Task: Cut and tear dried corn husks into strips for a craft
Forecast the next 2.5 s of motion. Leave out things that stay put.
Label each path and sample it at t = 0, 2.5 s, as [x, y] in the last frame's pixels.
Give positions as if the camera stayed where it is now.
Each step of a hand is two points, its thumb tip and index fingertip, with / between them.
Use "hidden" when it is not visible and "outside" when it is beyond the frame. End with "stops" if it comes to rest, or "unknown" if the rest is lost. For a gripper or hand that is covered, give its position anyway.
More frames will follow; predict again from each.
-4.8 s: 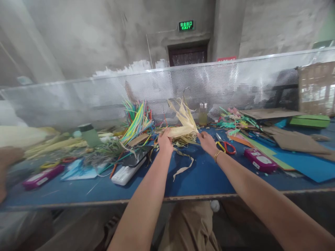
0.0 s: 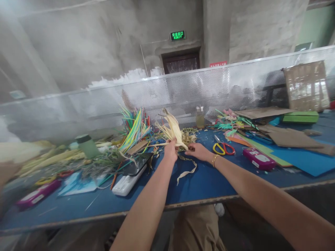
bunch of dried corn husks: [174, 130] [166, 141]
right hand: [185, 153]/[188, 152] [171, 158]/[177, 166]

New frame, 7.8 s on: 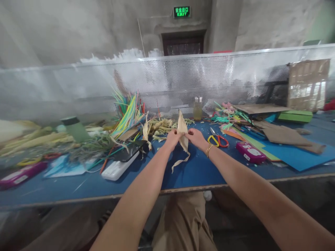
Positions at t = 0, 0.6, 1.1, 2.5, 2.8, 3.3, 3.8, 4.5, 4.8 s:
broad corn husk leaf: [182, 130] [179, 132] [181, 135] [177, 132] [175, 132] [173, 127] [184, 125] [182, 130] [191, 122]
left hand: [183, 134]/[181, 133] [173, 133]/[170, 128] [177, 132]/[174, 126] unknown
right hand: [185, 135]/[186, 136] [190, 134]/[188, 135] [189, 134]/[189, 134] [186, 139]/[187, 137] [185, 141]/[186, 140] [183, 139]/[185, 137] [190, 135]/[188, 135] [187, 138]/[188, 137] [196, 131]/[196, 132]

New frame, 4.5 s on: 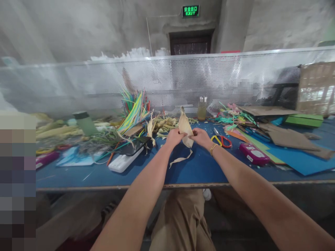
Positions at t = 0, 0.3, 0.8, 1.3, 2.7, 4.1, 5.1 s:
broad corn husk leaf: [185, 128] [195, 121] [197, 120] [198, 119] [203, 116] [203, 115] [186, 126]
curled narrow husk strip: [181, 159] [181, 159] [171, 112] hidden hidden hidden hidden
pile of corn husk scraps: [166, 125] [166, 125] [166, 125] [167, 123] [155, 119] [158, 116] [161, 121]
left hand: [186, 134]/[183, 135] [190, 142]/[184, 142] [170, 126]/[166, 120] [181, 136]/[186, 132] [171, 124]/[170, 124] [180, 125]/[181, 126] [186, 130]/[183, 133]
right hand: [190, 136]/[191, 136] [200, 130]/[199, 131] [201, 128]/[200, 130] [202, 127]/[201, 130] [203, 123]/[203, 125] [202, 123]/[202, 125] [192, 134]/[193, 136]

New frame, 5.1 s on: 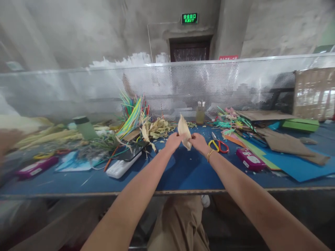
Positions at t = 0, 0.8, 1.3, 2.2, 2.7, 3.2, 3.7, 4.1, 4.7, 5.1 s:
broad corn husk leaf: [184, 132] [183, 140] [185, 147] [183, 140] [174, 135] [156, 130] [180, 134] [179, 140] [179, 143] [193, 152]
left hand: [184, 135]/[181, 138] [182, 142]/[178, 141] [184, 149]/[182, 147] [183, 140]/[180, 139] [176, 134]/[173, 133] [154, 128]/[151, 128] [182, 133]/[179, 132] [171, 128]/[169, 131] [163, 127]/[160, 130] [176, 129]/[173, 132]
right hand: [190, 140]/[191, 141] [187, 141]/[189, 141] [191, 133]/[193, 134] [187, 136]/[188, 138] [195, 131]/[195, 132] [224, 122]/[223, 121] [183, 135]/[182, 138] [181, 144]/[183, 146] [185, 149]/[187, 149] [183, 143]/[184, 145]

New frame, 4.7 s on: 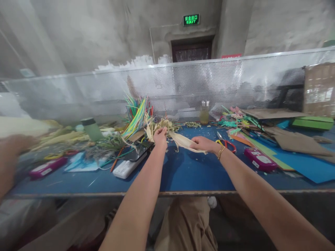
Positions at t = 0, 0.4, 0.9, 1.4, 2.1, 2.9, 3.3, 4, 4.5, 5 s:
broad corn husk leaf: [184, 142] [199, 151] [203, 157] [202, 159] [194, 155] [193, 149] [192, 143] [195, 137] [193, 133] [194, 133]
left hand: [167, 126]/[165, 130] [181, 128]/[178, 131] [189, 132]/[188, 134] [180, 131]/[179, 135] [192, 135]/[190, 137] [188, 138]/[185, 140] [188, 140]/[185, 141] [190, 137]/[187, 139] [187, 137]/[183, 139] [191, 140]/[188, 140]
right hand: [190, 148]/[192, 149] [188, 142]/[189, 144] [186, 140]/[189, 143] [184, 140]/[186, 142] [191, 132]/[194, 135] [191, 136]/[194, 138] [189, 141]/[191, 140] [195, 135]/[196, 136] stops

